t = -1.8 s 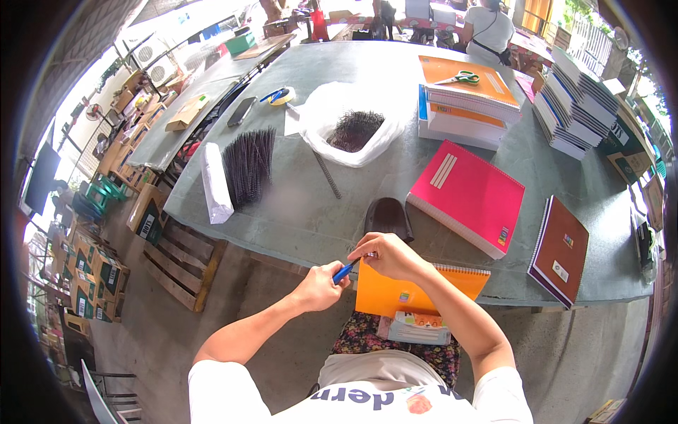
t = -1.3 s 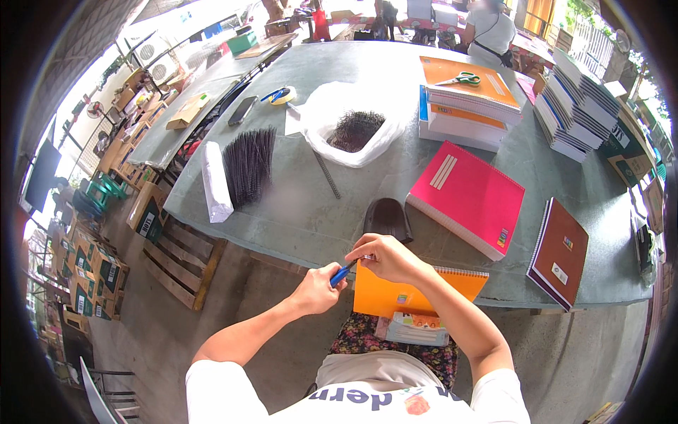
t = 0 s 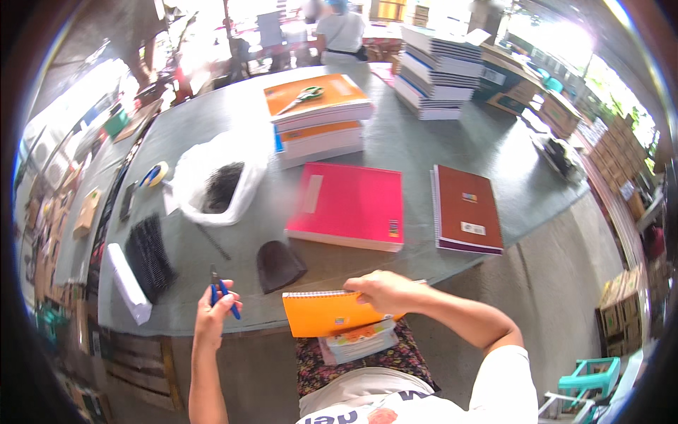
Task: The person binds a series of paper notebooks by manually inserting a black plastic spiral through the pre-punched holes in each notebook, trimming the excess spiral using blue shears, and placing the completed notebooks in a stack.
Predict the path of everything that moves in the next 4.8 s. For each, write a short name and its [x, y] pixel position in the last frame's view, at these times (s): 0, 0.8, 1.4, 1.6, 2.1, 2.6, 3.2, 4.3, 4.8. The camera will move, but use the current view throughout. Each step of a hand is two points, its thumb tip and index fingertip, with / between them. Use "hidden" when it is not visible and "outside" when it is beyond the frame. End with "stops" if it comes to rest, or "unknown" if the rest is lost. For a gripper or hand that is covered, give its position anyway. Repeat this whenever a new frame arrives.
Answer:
orange spiral notebook: [341, 312] [463, 198] [465, 209] stops
blue-handled shears: [219, 290] [217, 275] [218, 270] [216, 270] [212, 282] stops
pink-covered stack of unbound notebooks: [347, 205] [347, 205] [347, 205] [347, 205] [347, 205] [348, 204] [349, 207] [348, 204] [391, 186]
left hand: [228, 298]/[228, 286] [221, 282]/[207, 269] [225, 275]/[204, 267] [231, 272]/[207, 265] [270, 268]/[262, 256] [270, 268]/[260, 260] [270, 271]/[261, 264] [267, 266]/[259, 260] [292, 240]/[294, 231]
right hand: [363, 303]/[349, 290] [448, 218]/[450, 199] [321, 230]/[311, 215] [302, 234]/[290, 221] [302, 238]/[293, 224] [307, 239]/[295, 223] [312, 242]/[297, 234] [306, 231]/[290, 222] [399, 124]/[398, 86]

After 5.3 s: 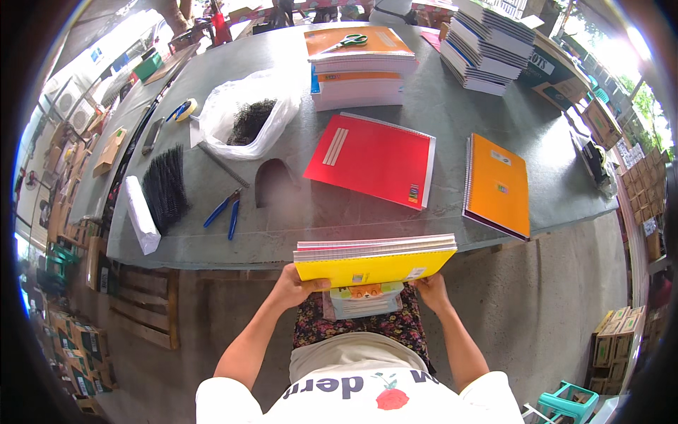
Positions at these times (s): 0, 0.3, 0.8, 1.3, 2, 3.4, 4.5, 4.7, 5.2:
black rubber pad: [274, 183] [274, 183] [274, 183] [274, 183] [274, 183] [274, 183] [274, 183] [282, 184] [280, 256]
yellow notebook: [376, 269] [367, 261] [360, 263] [362, 261] [358, 270] [367, 266] [368, 263] [371, 265] [361, 265]
pink-covered stack of unbound notebooks: [375, 248] [365, 232] [358, 235] [382, 237] [363, 235] stops
black plastic spiral: [224, 166] [224, 166] [223, 166] [193, 151] [243, 280] [253, 284] [257, 266] [256, 269] [242, 247]
left hand: [326, 280]/[326, 264] [290, 287]/[290, 277] [237, 185]/[246, 176] [210, 166]/[209, 153] [266, 269]/[272, 265] [295, 275]/[291, 268] [276, 203]/[263, 184] [277, 179]/[259, 158] [270, 267]/[261, 247]
right hand: [410, 284]/[410, 273] [411, 292]/[412, 280] [418, 219]/[416, 219] [324, 251]/[314, 236] [332, 280]/[310, 266] [304, 265]/[302, 256] [293, 263]/[297, 255] [297, 259]/[294, 250] [342, 254]/[347, 244]

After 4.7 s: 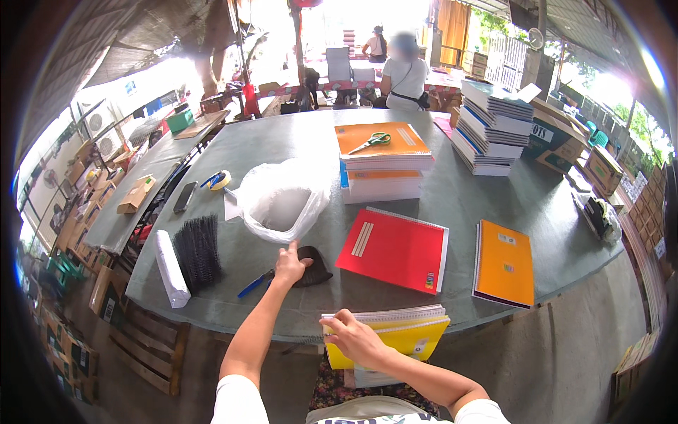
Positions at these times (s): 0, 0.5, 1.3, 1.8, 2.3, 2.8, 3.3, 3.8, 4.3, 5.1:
black rubber pad: [311, 267] [318, 331] [326, 359] [340, 355] [355, 357] [366, 353] [380, 339] [392, 318] [355, 299] [314, 282]
yellow notebook: [392, 340] [382, 341] [371, 343] [379, 344] [387, 342] [385, 342] [394, 342] [381, 344] [371, 345] [358, 341]
black plastic spiral: [300, 339] [298, 327] [299, 337] [311, 331] [339, 330] [351, 329] [360, 328] [370, 333] [368, 334] [355, 329]
left hand: [308, 262]/[291, 242] [306, 338]/[303, 322] [323, 361]/[332, 351] [327, 347]/[333, 338] [347, 351]/[358, 339] [359, 348]/[367, 339] [370, 333]/[380, 321] [394, 325]/[404, 310] [352, 288]/[349, 273] [416, 343]/[422, 337]
right hand: [328, 334]/[325, 327] [365, 332]/[370, 323] [358, 339]/[360, 335] [359, 341]/[359, 336] [421, 342]/[421, 333] [408, 339]/[407, 330] [409, 337]/[409, 330] [430, 323]/[407, 330] [414, 334]/[408, 329] [413, 347]/[414, 348]

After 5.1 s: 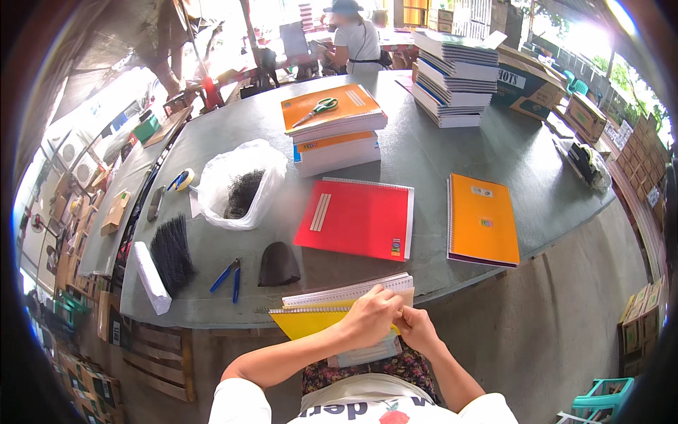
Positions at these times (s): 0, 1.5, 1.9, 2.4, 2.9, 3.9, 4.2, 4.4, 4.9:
blue-handled shears: [230, 276] [271, 330] [271, 345] [272, 350] [260, 305] [227, 278] stops
yellow notebook: [328, 321] [345, 318] [349, 318] [348, 317] [353, 321] [493, 210] [489, 215] stops
cream-covered notebook: hidden hidden hidden hidden hidden [392, 280] [392, 280] [365, 302] [303, 290]
black plastic spiral: [323, 308] [323, 305] [327, 303] [328, 302] [339, 314] [526, 217] [521, 224] [521, 224] hidden
left hand: [388, 318]/[394, 310] [280, 342]/[282, 335] [284, 351]/[292, 345] [286, 348]/[290, 354] [279, 319]/[274, 318] [214, 260]/[203, 259] [192, 265]/[185, 265] [193, 265]/[187, 263] [185, 263]/[181, 265]
right hand: [389, 321]/[391, 321] [283, 315]/[267, 315] [285, 317]/[281, 307] [287, 314]/[285, 309] [295, 335]/[287, 324] [521, 209]/[529, 208] [501, 240]/[494, 241] [424, 283]/[424, 281] [382, 292]/[396, 297]

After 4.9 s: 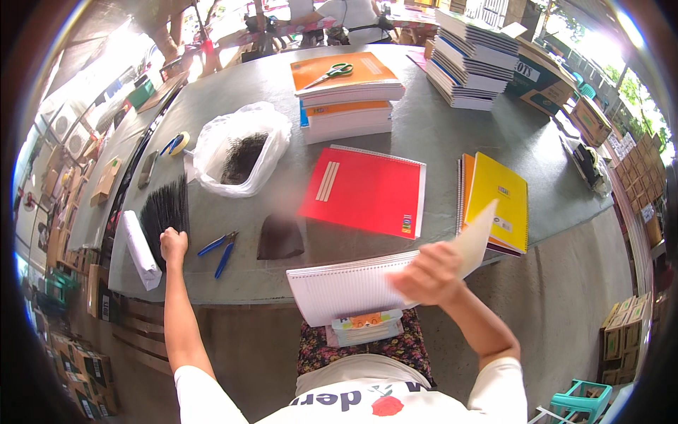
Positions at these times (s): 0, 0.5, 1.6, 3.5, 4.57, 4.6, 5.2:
cream-covered notebook: [371, 284] [350, 287] [336, 303] [283, 335] [308, 318] [306, 318] [295, 311]
black plastic spiral: [178, 217] [142, 233] [265, 310] [282, 332] [281, 309] [280, 311] [276, 306]
left hand: [176, 232]/[173, 235] [135, 235]/[135, 231] [272, 306]/[277, 299] [286, 333]/[294, 313] [288, 313]/[285, 305] [287, 312]/[284, 307] [289, 306]/[283, 300]
right hand: [397, 272]/[411, 278] [295, 330]/[295, 326] [315, 283]/[312, 275] [320, 310]/[317, 301] [302, 298]/[298, 293] stops

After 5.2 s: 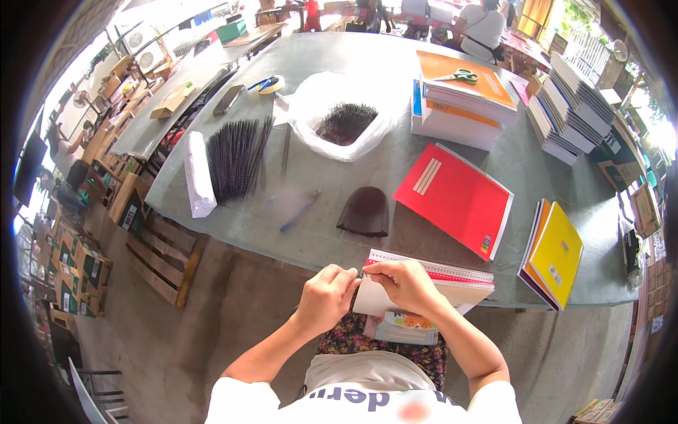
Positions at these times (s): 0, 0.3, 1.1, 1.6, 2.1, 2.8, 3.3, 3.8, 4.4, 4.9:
black rubber pad: [364, 212] [364, 212] [364, 212] [336, 233] [372, 304] [372, 287] [376, 308] [389, 302] [410, 283] [417, 293]
black plastic spiral: [344, 280] [318, 289] [331, 274] [332, 272] [332, 270] [344, 261] [342, 262] [368, 260] [393, 261] [395, 264]
left hand: [357, 284]/[354, 276] [352, 285]/[346, 287] [354, 276]/[348, 258] [311, 203]/[294, 183] [359, 300]/[375, 291] [354, 284]/[364, 273] [368, 304]/[384, 295] [378, 290]/[394, 279] [396, 269]/[408, 255] [407, 286]/[425, 277]
right hand: [372, 279]/[366, 271] [371, 285]/[365, 276] [363, 285]/[367, 270] [367, 278]/[379, 270] [420, 292]/[429, 289] [405, 292]/[412, 288] [411, 287]/[414, 279] [422, 293]/[419, 277] [459, 301]/[462, 289] [459, 301]/[464, 288]

